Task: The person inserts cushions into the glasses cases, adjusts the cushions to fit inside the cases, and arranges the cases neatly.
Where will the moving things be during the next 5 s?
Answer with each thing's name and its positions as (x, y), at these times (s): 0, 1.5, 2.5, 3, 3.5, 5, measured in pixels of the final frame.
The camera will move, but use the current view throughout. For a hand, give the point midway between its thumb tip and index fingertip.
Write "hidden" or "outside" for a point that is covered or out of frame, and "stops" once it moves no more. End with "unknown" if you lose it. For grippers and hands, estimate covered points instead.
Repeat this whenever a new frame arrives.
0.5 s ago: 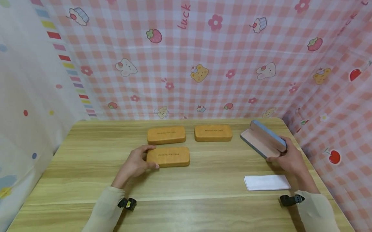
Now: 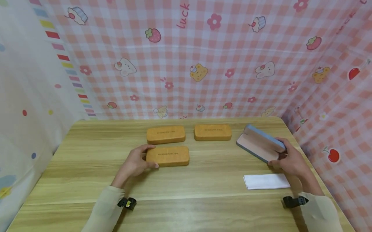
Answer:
blue glasses case: (260, 144) (240, 153) (221, 151) (217, 151) stops
left hand: (157, 154) (158, 154) (157, 153) (157, 153) (157, 153) (211, 160)
right hand: (266, 148) (248, 154) (230, 149) (227, 148) (228, 145) (270, 147)

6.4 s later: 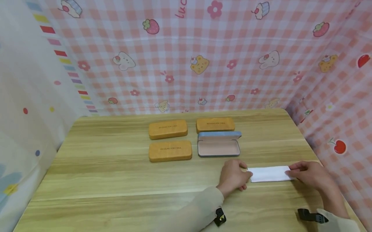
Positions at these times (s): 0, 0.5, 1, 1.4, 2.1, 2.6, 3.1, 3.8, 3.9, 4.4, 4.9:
white folded cloth cushion: (271, 174) (271, 173) (272, 174) (271, 173) (267, 172) (260, 170) (250, 167) (237, 161) (236, 160) (228, 152) (223, 147)
left hand: (246, 169) (246, 170) (245, 171) (243, 175) (243, 171) (235, 168) (226, 164) (214, 155) (212, 154) (206, 147) (202, 142)
right hand: (283, 167) (284, 168) (283, 168) (283, 166) (277, 164) (271, 162) (263, 160) (253, 156) (252, 156) (244, 148) (238, 144)

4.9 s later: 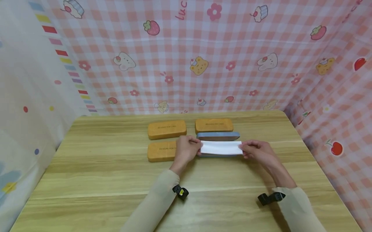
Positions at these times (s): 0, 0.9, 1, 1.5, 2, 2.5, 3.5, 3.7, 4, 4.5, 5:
blue glasses case: (218, 140) (218, 140) (218, 140) (218, 140) (218, 140) (218, 144) (218, 144) (218, 145) stops
left hand: (201, 143) (198, 144) (198, 144) (197, 144) (196, 138) (199, 132) (199, 133) (199, 134) (199, 135) (199, 137) (199, 140)
right hand: (236, 144) (232, 145) (232, 145) (233, 145) (235, 144) (239, 137) (234, 134) (235, 135) (234, 134) (233, 137) (233, 141)

